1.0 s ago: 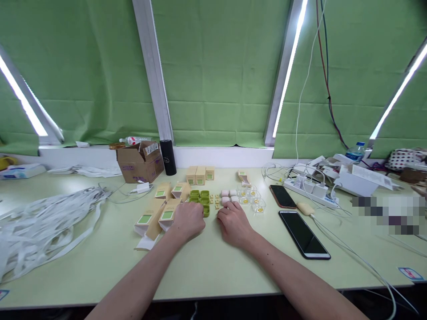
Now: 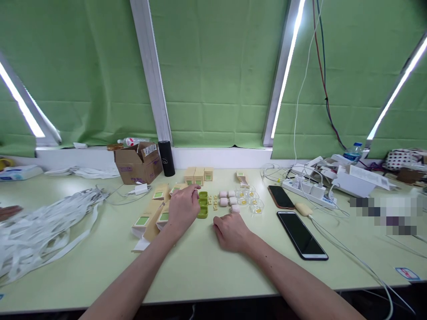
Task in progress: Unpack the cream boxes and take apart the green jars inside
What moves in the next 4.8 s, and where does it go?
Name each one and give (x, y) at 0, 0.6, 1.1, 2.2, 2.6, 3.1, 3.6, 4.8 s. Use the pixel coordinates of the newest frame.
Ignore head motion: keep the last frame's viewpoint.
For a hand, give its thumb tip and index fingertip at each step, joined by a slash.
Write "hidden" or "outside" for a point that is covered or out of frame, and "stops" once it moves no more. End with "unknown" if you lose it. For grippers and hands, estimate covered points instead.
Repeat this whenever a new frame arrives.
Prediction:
cream box with green label: (208, 174) (208, 174) (210, 174) (214, 167) (217, 196) (220, 202) (225, 198) (225, 202)
left hand: (194, 193)/(201, 190) (203, 180)/(202, 170) (208, 180)/(208, 169) (210, 166)/(206, 159) (211, 186)/(206, 184) (211, 198)/(208, 191) (212, 205)/(210, 194) (215, 204)/(214, 198)
right hand: (217, 228)/(219, 230) (210, 238)/(214, 230) (211, 239)/(213, 232) (216, 225)/(213, 218) (221, 211)/(228, 187) (220, 217)/(226, 195) (225, 214)/(233, 192) (223, 212)/(236, 187)

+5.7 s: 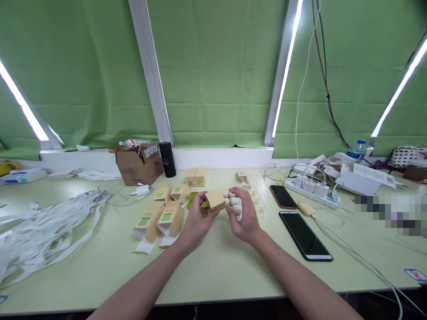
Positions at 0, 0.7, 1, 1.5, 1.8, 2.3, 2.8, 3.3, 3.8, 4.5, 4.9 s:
left hand: (220, 209)/(211, 196) (213, 210)/(218, 203) (212, 210)/(219, 202) (212, 213)/(220, 202) (214, 213)/(219, 201) (214, 214)/(220, 201) (214, 214)/(220, 201) (214, 215)/(218, 200) (216, 213)/(214, 198) (216, 213)/(217, 194) (216, 213)/(215, 191)
right hand: (229, 210)/(231, 192) (223, 218)/(221, 207) (226, 217)/(223, 207) (226, 216)/(224, 205) (226, 215)/(224, 204) (227, 214)/(224, 201) (228, 214)/(225, 199) (234, 203)/(238, 190) (239, 199)/(240, 191) (244, 198)/(235, 193) (234, 203)/(227, 200)

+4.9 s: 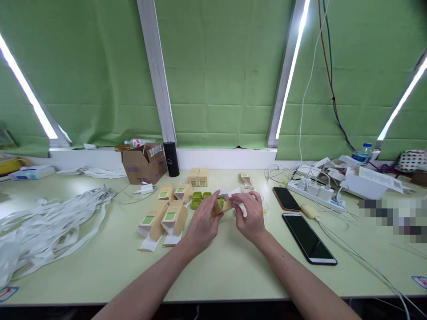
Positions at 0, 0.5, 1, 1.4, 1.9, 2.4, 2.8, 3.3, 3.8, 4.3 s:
cream box with green label: (223, 204) (221, 204) (220, 204) (218, 203) (217, 202) (209, 192) (208, 190) (209, 193) (210, 193) (218, 199)
green jar lid with ring and white insert: (220, 204) (220, 203) (224, 202) (227, 201) (234, 198) (239, 200) (224, 216) (222, 224) stops
clear jar base: hidden hidden hidden hidden (228, 202) (234, 205) (224, 225) (222, 232) stops
left hand: (219, 213)/(219, 191) (217, 211)/(218, 191) (216, 212)/(226, 195) (214, 210)/(223, 192) (213, 210)/(220, 190) (210, 200)/(203, 182) (202, 193)/(204, 188) (203, 195)/(211, 189) (204, 195)/(212, 191) (209, 198)/(214, 189)
right hand: (238, 204)/(231, 200) (232, 205)/(230, 202) (228, 205)/(228, 209) (234, 197)/(234, 201) (241, 192)/(241, 196) (244, 193)/(244, 196) (227, 209)/(228, 212) (228, 219)/(225, 220) (226, 216)/(222, 215) (223, 209)/(220, 203)

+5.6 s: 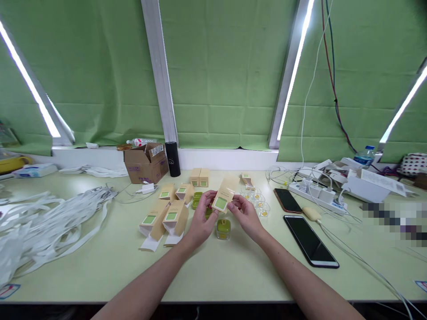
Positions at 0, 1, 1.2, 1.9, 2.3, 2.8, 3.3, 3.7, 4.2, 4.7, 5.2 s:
cream box with green label: (223, 196) (227, 196) (227, 194) (229, 193) (228, 194) (229, 195) (231, 198) (233, 197) (228, 195) (228, 204) (229, 205)
left hand: (221, 207)/(218, 194) (218, 219)/(220, 192) (218, 221)/(220, 192) (219, 209)/(222, 194) (221, 206)/(220, 193) (224, 209)/(219, 192) (215, 201)/(217, 192) (217, 200)/(218, 198) (220, 203)/(216, 201) (210, 206)/(215, 208) (213, 204)/(215, 207)
right hand: (228, 203)/(227, 199) (232, 198)/(228, 199) (233, 198)/(225, 201) (233, 199)/(225, 202) (231, 200)/(225, 205) (234, 199)/(225, 206) (236, 195)/(230, 200) (238, 195)/(233, 197) (231, 205)/(231, 200) unknown

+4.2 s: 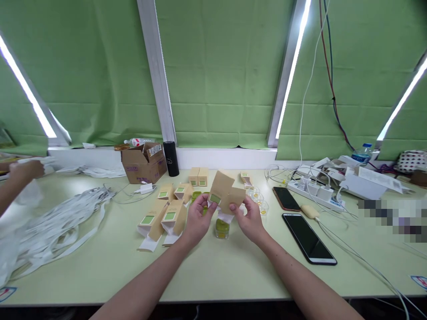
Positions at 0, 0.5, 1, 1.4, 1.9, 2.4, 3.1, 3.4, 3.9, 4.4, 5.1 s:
cream box with green label: (226, 194) (226, 204) (227, 204) (225, 189) (216, 172) (226, 178) (233, 180) (234, 178) stops
left hand: (218, 202)/(215, 200) (209, 205)/(213, 208) (211, 204)/(213, 207) (217, 198)/(212, 208) (211, 173)/(210, 185) (226, 174)/(222, 179) (230, 183)/(230, 178) (233, 182)/(233, 180) (236, 180)/(234, 177) (222, 184)/(229, 180) (222, 229)/(227, 216)

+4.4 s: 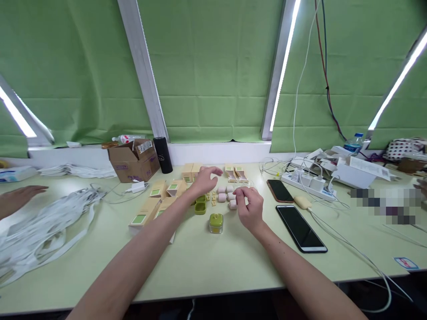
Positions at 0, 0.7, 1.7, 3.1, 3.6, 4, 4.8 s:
green jar lid with ring and white insert: (216, 220) (217, 217) (211, 198) (204, 196) (215, 198) (217, 199) (212, 203)
clear jar base: (216, 228) (218, 226) (216, 201) (212, 195) (219, 199) (219, 204) (219, 203)
left hand: (215, 180)/(222, 176) (216, 225)/(221, 212) (213, 199)/(209, 198) (214, 204)/(206, 190) (216, 205)/(213, 190) (218, 207)/(215, 193) (210, 200)/(213, 200)
right hand: (239, 191)/(235, 199) (234, 192)/(234, 187) (212, 210)/(217, 195) (227, 201)/(229, 188) (222, 203)/(218, 196) (220, 204)/(219, 193) (216, 211)/(213, 195)

